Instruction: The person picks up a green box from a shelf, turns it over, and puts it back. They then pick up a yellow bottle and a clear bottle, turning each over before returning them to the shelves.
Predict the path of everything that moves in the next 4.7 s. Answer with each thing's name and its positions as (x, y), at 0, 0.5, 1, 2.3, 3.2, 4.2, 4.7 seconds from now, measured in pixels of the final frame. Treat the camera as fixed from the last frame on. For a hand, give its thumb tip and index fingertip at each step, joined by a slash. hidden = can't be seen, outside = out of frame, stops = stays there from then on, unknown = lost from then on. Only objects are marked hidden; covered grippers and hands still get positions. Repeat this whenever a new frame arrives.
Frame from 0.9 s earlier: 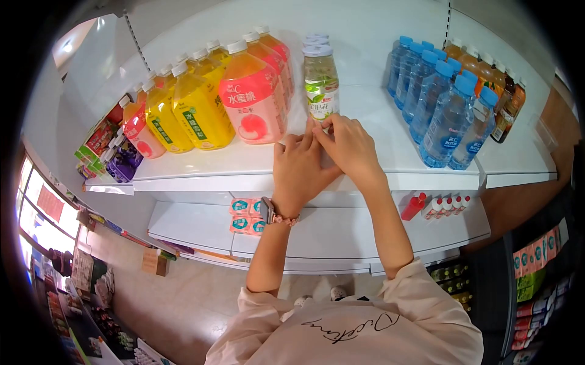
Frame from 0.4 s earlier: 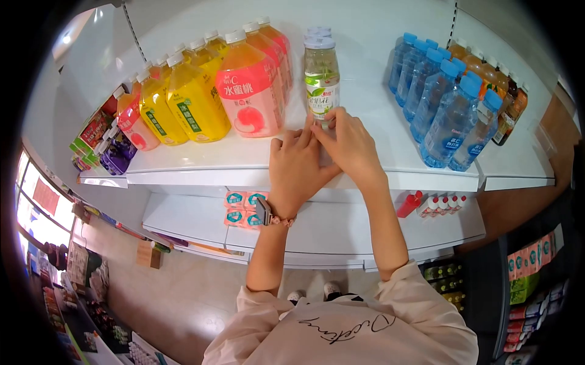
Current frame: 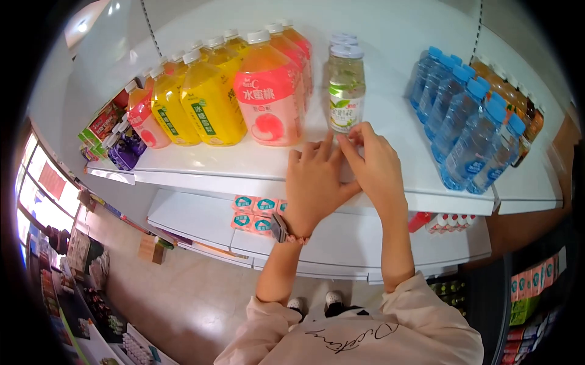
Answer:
left hand: (362, 175)/(342, 139) (287, 325)/(298, 297) outside outside unknown
right hand: (343, 138)/(354, 137) (283, 309)/(282, 251) outside/(165, 364) unknown

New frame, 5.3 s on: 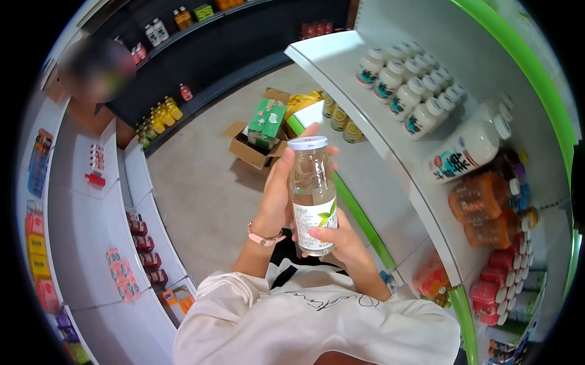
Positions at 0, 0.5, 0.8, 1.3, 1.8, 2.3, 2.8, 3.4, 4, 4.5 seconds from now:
clear glass bottle with white lid: (314, 195) (183, 192) (145, 152) (107, 150) (102, 113) (88, 129) (70, 149) (49, 180) (41, 203) (38, 218)
left hand: (280, 139)/(317, 129) (156, 195)/(209, 169) (139, 174)/(158, 139) (134, 178)/(129, 152) (107, 129)/(106, 118) (92, 138)/(94, 138) (71, 154)/(68, 159) (55, 175)/(44, 178) (45, 190)/(36, 193) (44, 189)/(39, 200)
right hand: (311, 229)/(299, 206) (222, 241)/(201, 208) (174, 207)/(171, 168) (148, 195)/(141, 164) (120, 144)/(118, 131) (96, 140)/(97, 141) (73, 149)/(74, 153) (46, 171)/(44, 174) (39, 192)/(38, 194) (38, 208)/(39, 208)

